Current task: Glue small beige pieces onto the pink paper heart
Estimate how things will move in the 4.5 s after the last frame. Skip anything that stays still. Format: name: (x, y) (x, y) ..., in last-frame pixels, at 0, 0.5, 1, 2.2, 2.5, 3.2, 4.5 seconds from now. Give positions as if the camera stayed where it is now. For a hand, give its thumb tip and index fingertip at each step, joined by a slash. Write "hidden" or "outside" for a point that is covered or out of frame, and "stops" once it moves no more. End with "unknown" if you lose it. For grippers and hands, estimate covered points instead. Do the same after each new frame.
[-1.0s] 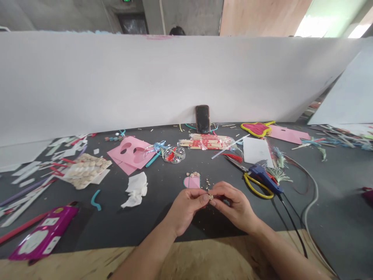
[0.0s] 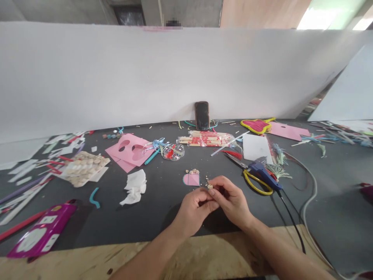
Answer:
small beige piece: (210, 187) (225, 173) (235, 165) (208, 191) (208, 191) hidden hidden
left hand: (220, 201)/(222, 205) (195, 181)/(200, 188) (184, 169)/(189, 183) (208, 190)/(212, 190) (208, 189)/(211, 194) (189, 173)/(191, 175) (188, 175)/(190, 176)
right hand: (211, 189)/(209, 186) (225, 174)/(223, 172) (235, 166)/(232, 166) (209, 194)/(205, 190) (210, 193)/(205, 190) (204, 195)/(198, 194) (223, 164)/(217, 161)

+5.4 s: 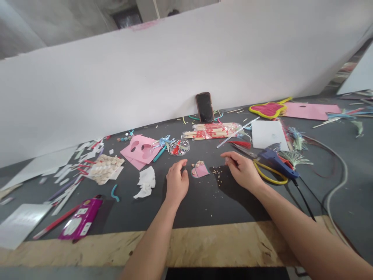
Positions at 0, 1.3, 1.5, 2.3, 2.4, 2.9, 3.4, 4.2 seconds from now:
crumpled white tissue: (146, 182) (146, 182) (146, 182) (150, 176) (153, 179) (226, 198) (258, 202) (221, 196)
left hand: (185, 170)/(188, 162) (204, 190)/(206, 177) (197, 199)/(195, 184) (145, 184)/(150, 175) (147, 183)/(152, 180) (211, 198)/(213, 185) (223, 174)/(217, 159) (204, 170)/(211, 168)
right hand: (228, 159)/(221, 157) (227, 171)/(214, 167) (225, 173)/(212, 169) (214, 176)/(206, 176) (202, 190)/(192, 185) (233, 197)/(227, 189) (267, 200)/(258, 192) (227, 195)/(217, 191)

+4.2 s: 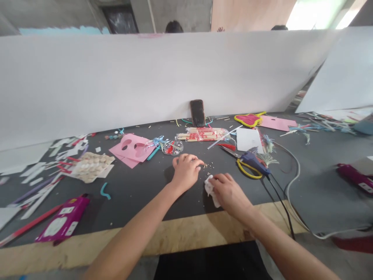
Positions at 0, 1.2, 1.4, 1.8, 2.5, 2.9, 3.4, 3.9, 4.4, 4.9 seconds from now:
crumpled white tissue: (212, 190) (211, 187) (212, 189) (208, 181) (156, 203) (122, 234) (117, 193) stops
left hand: (197, 167)/(203, 166) (198, 174)/(205, 173) (202, 181)/(203, 182) (202, 177)/(203, 180) (166, 162)/(168, 162) (137, 160)/(140, 161) (148, 157)/(149, 158) (201, 163)/(200, 163) (202, 165)/(201, 164) (200, 170)/(203, 170)
right hand: (216, 188)/(208, 185) (217, 183)/(207, 180) (219, 186)/(209, 182) (209, 188)/(209, 180) (166, 203)/(162, 201) (130, 244)/(127, 243) (155, 194)/(147, 186) (201, 162)/(199, 164) (212, 159)/(214, 167) (230, 145)/(234, 155)

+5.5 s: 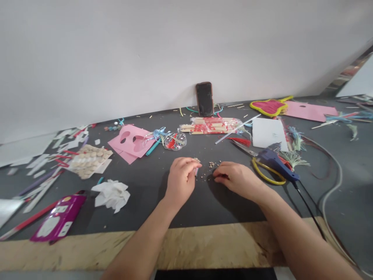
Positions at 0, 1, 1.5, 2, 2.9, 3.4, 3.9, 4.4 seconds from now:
left hand: (192, 167)/(202, 166) (183, 167)/(196, 164) (177, 162)/(187, 159) (180, 164)/(191, 162) (185, 168)/(196, 166) (190, 166)/(196, 165) (192, 179)/(195, 172) (195, 176)/(196, 179)
right hand: (218, 176)/(215, 178) (224, 194)/(206, 182) (208, 189)/(197, 182) (239, 190)/(219, 178) (239, 194)/(222, 188) unknown

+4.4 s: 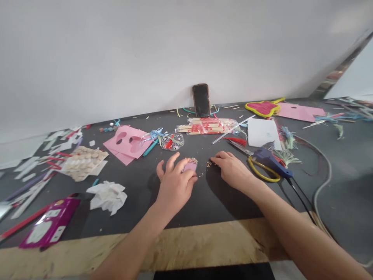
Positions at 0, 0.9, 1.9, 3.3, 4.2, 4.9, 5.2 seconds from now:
left hand: (193, 175)/(194, 179) (199, 181)/(200, 184) (188, 169)/(193, 167) (190, 157)/(193, 159) (181, 166)/(186, 164) (181, 175)/(189, 167) (177, 173)/(186, 163)
right hand: (224, 166)/(211, 163) (221, 167)/(217, 168) (209, 166)/(205, 169) (216, 165)/(212, 167) (221, 163)/(216, 164) (204, 160)/(199, 158) (197, 160)/(191, 160)

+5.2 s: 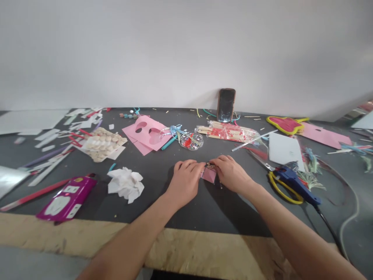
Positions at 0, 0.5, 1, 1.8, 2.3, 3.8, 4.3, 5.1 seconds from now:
left hand: (196, 175)/(206, 166) (199, 176)/(200, 175) (198, 175)/(200, 174) (200, 174)/(202, 168) stops
right hand: (217, 165)/(209, 164) (211, 167)/(207, 167) (207, 165)/(204, 167) (209, 166)/(208, 165) (208, 166)/(205, 165) (213, 166)/(209, 163) (213, 167)/(211, 168) (213, 162)/(208, 162)

